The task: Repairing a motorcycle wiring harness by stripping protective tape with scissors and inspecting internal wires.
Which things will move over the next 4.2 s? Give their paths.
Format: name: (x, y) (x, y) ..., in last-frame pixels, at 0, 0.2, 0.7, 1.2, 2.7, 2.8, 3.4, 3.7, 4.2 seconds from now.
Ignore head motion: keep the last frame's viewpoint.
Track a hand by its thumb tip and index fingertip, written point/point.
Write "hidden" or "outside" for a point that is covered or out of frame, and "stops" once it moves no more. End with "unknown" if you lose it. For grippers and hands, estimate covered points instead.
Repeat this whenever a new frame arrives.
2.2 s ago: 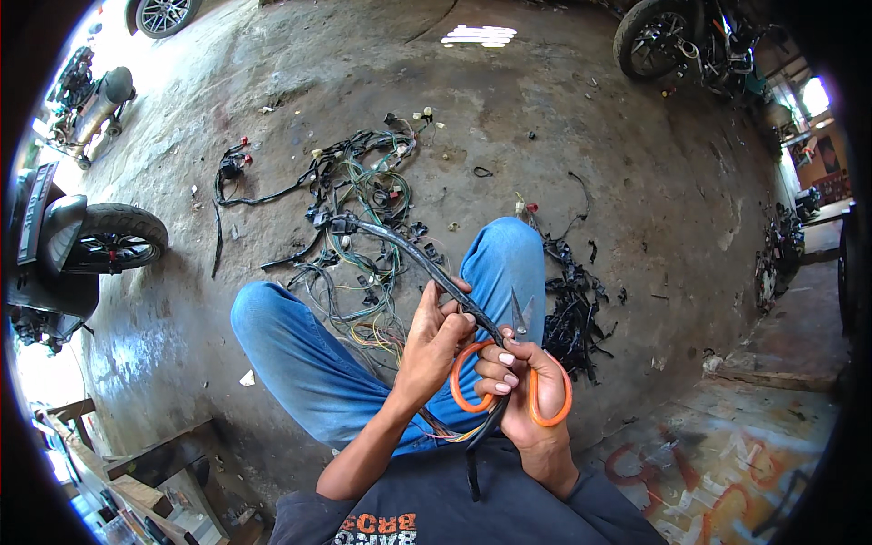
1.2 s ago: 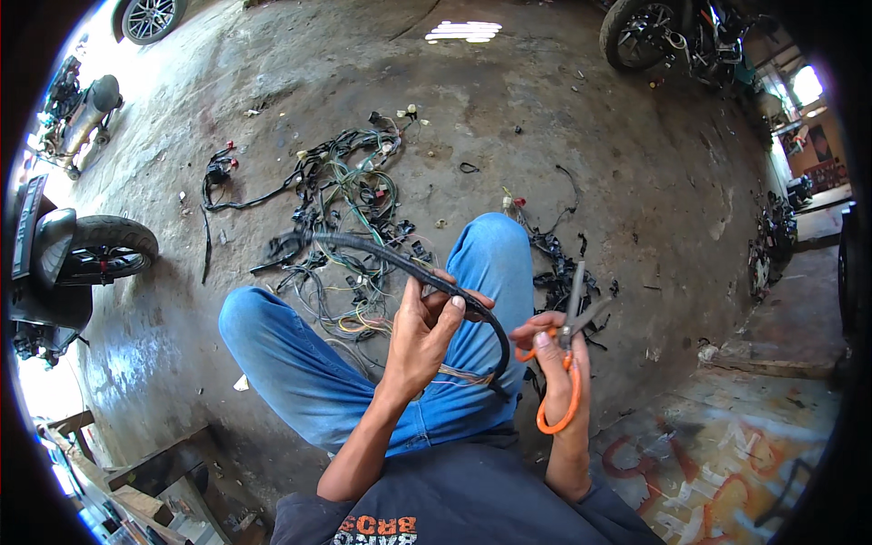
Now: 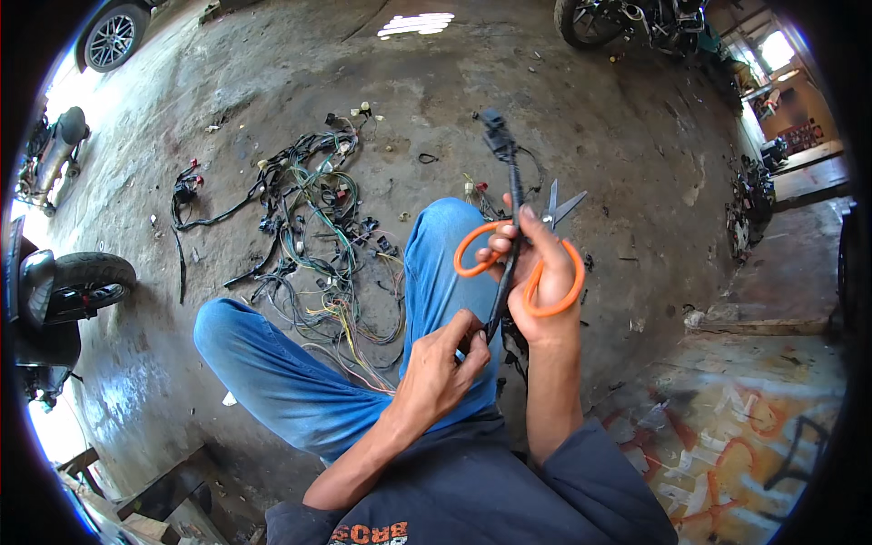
orange-handled scissors: (546, 226) (539, 208) (533, 240) (526, 231) (466, 354) (465, 349) (450, 341) (470, 342) (464, 353)
black taped wiring harness: (508, 272) (501, 280) (496, 290) (491, 300) (448, 275) (446, 272) (435, 266) (438, 274) (434, 278)
left hand: (480, 330)/(474, 333) (468, 333)/(459, 341) (446, 326)/(438, 351) (451, 331)/(447, 356) (442, 314)/(433, 288) (441, 315)/(432, 286) (430, 319)/(422, 284) (424, 322)/(419, 295) (438, 325)/(428, 302)
right hand: (531, 211)/(509, 207) (543, 195)/(514, 196) (578, 203)/(553, 199) (568, 196)/(563, 195) (469, 348)/(450, 375) (467, 343)/(453, 372) (464, 321)/(442, 362) (488, 315)/(465, 363) (469, 341)/(451, 383)

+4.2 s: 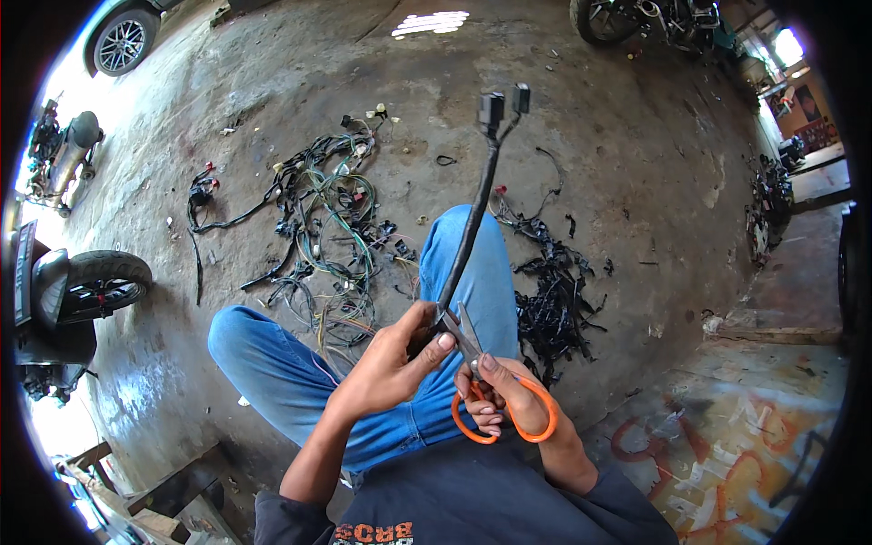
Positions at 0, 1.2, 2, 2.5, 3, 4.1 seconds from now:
orange-handled scissors: (478, 367) (471, 373) (463, 370) (458, 369) (453, 370) (412, 387)
black taped wiring harness: (450, 289) (443, 289) (419, 279) (409, 283) (411, 278) (363, 301)
left hand: (453, 338)/(444, 313) (452, 335)/(452, 330) (413, 314)/(444, 291) (409, 311)/(429, 294) (413, 310)/(430, 299) (370, 356)/(376, 323)
right hand: (484, 355)/(465, 396) (484, 358)/(456, 400) (477, 355)/(450, 396) (461, 365)/(445, 394) (462, 368)/(440, 392) (425, 373)/(408, 416)

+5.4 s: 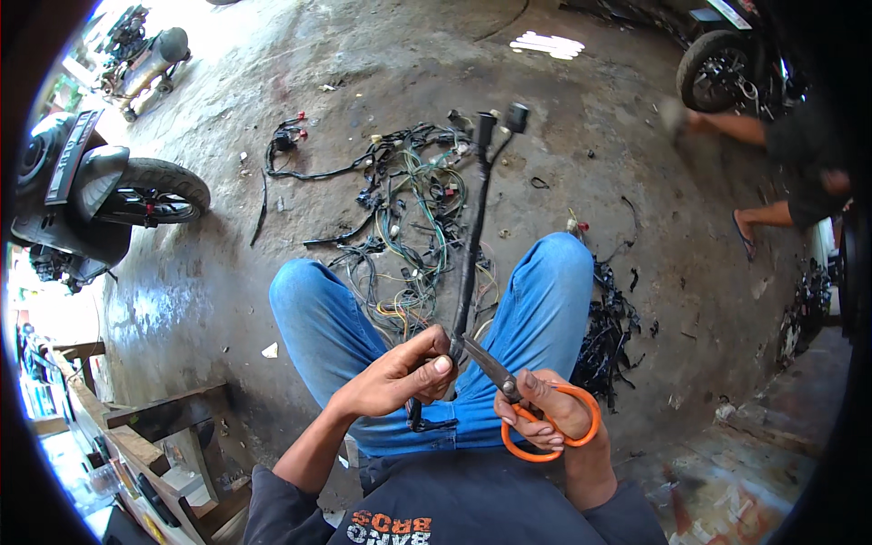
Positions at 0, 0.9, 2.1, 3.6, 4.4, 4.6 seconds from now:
orange-handled scissors: (510, 388) (476, 383) (475, 410) (491, 398) (518, 408) (519, 403)
black taped wiring harness: (465, 302) (391, 220) (427, 307) (483, 321) (492, 328) (495, 320)
left hand: (446, 358)/(436, 368) (396, 227)/(424, 276) (402, 279)/(441, 315) (467, 332)/(487, 363) (473, 343)/(465, 369) (476, 333)/(470, 369)
right hand: (525, 369)/(511, 423) (501, 358)/(463, 400) (484, 421)/(473, 442) (499, 394)/(488, 436) (547, 397)/(516, 440) (549, 398)/(514, 440)

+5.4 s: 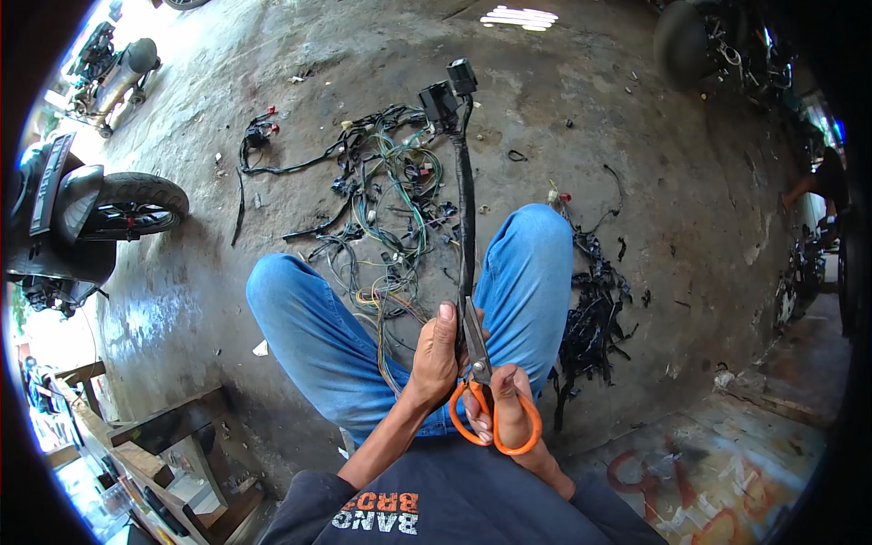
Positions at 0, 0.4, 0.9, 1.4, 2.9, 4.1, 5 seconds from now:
orange-handled scissors: (480, 371) (509, 376) (470, 374) (490, 376) (490, 376) (462, 374) (477, 379)
black taped wiring harness: (467, 277) (457, 295) (459, 276) (445, 286) (447, 287) (416, 278) (437, 282)
left hand: (437, 301)/(465, 337) (425, 326)/(421, 359) (427, 309)/(465, 326) (423, 330)/(439, 356) (430, 342)/(431, 368) (388, 306)/(452, 340) (370, 170)/(419, 203)
right hand: (506, 368)/(477, 411) (538, 356)/(529, 420) (492, 387)/(460, 414) (529, 357)/(503, 419) (517, 373)/(496, 422) (499, 366)/(472, 422) (512, 393)/(469, 416)

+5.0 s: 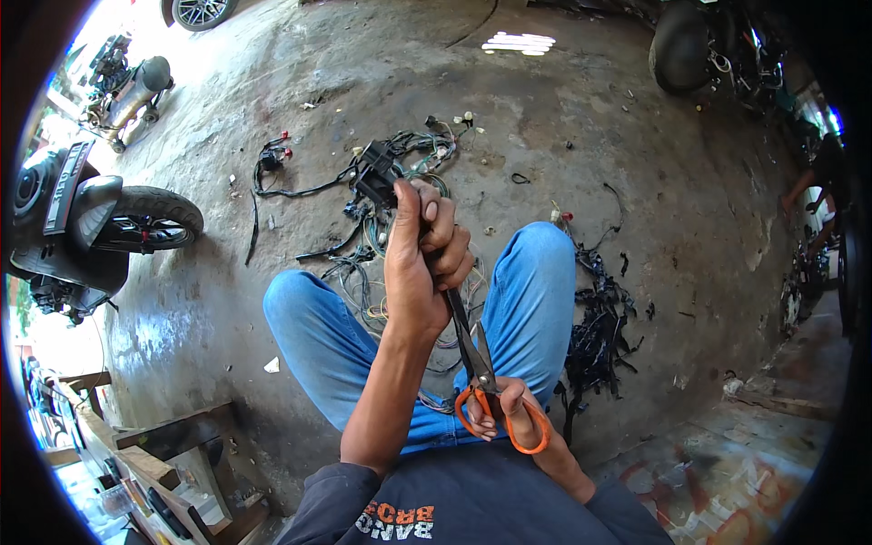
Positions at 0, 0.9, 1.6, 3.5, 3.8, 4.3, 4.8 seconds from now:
orange-handled scissors: (485, 381) (478, 393) (499, 359) (526, 395) (506, 397) (505, 397) (531, 401)
black taped wiring harness: (447, 286) (440, 314) (474, 294) (486, 324) (489, 322) stops
left hand: (387, 186)/(430, 216) (380, 227)/(409, 263) (457, 309)/(495, 325) (469, 355)/(468, 373) (480, 355)/(497, 368) (480, 357)/(484, 383) (466, 366)/(460, 394)
right hand: (518, 391)/(478, 420) (488, 394)/(481, 430) (524, 351)/(496, 406) (555, 386)/(530, 438) (532, 398)/(502, 437) (533, 391)/(504, 439) (569, 383)/(542, 444)

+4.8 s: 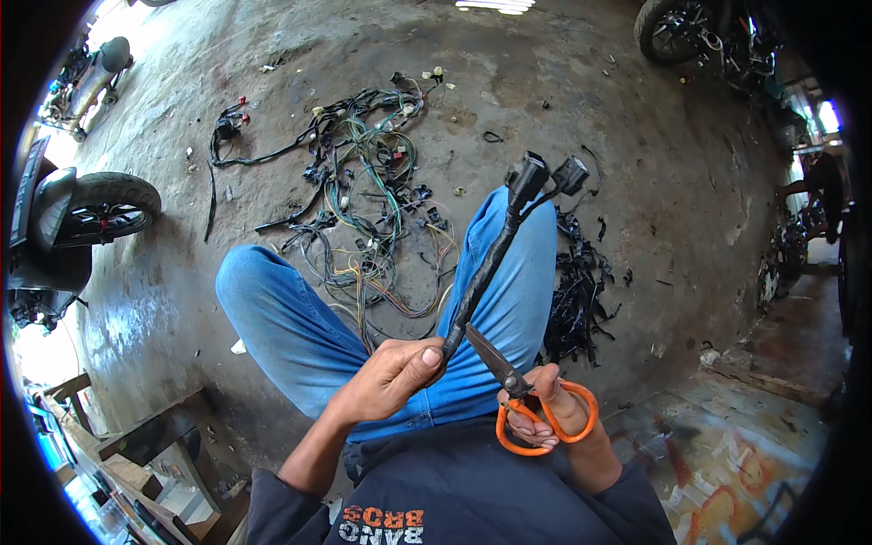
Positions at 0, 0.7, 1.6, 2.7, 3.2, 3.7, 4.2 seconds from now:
orange-handled scissors: (514, 384) (479, 386) (483, 377) (479, 370) (484, 368) (530, 371) (507, 343)
black taped wiring harness: (469, 302) (470, 293) (468, 287) (469, 281) (461, 285) (474, 293) (470, 277)
left hand: (439, 350)/(434, 378) (449, 338)/(467, 363) (455, 342)/(449, 369) (452, 334)/(461, 358) (451, 346)/(446, 364) (453, 359)/(425, 367) (473, 325)/(461, 313)
right hand: (556, 366)/(527, 430) (512, 393)/(469, 428) (516, 360)/(479, 427) (515, 381)/(467, 414) (522, 358)/(478, 414) (575, 352)/(543, 415) (541, 333)/(502, 391)

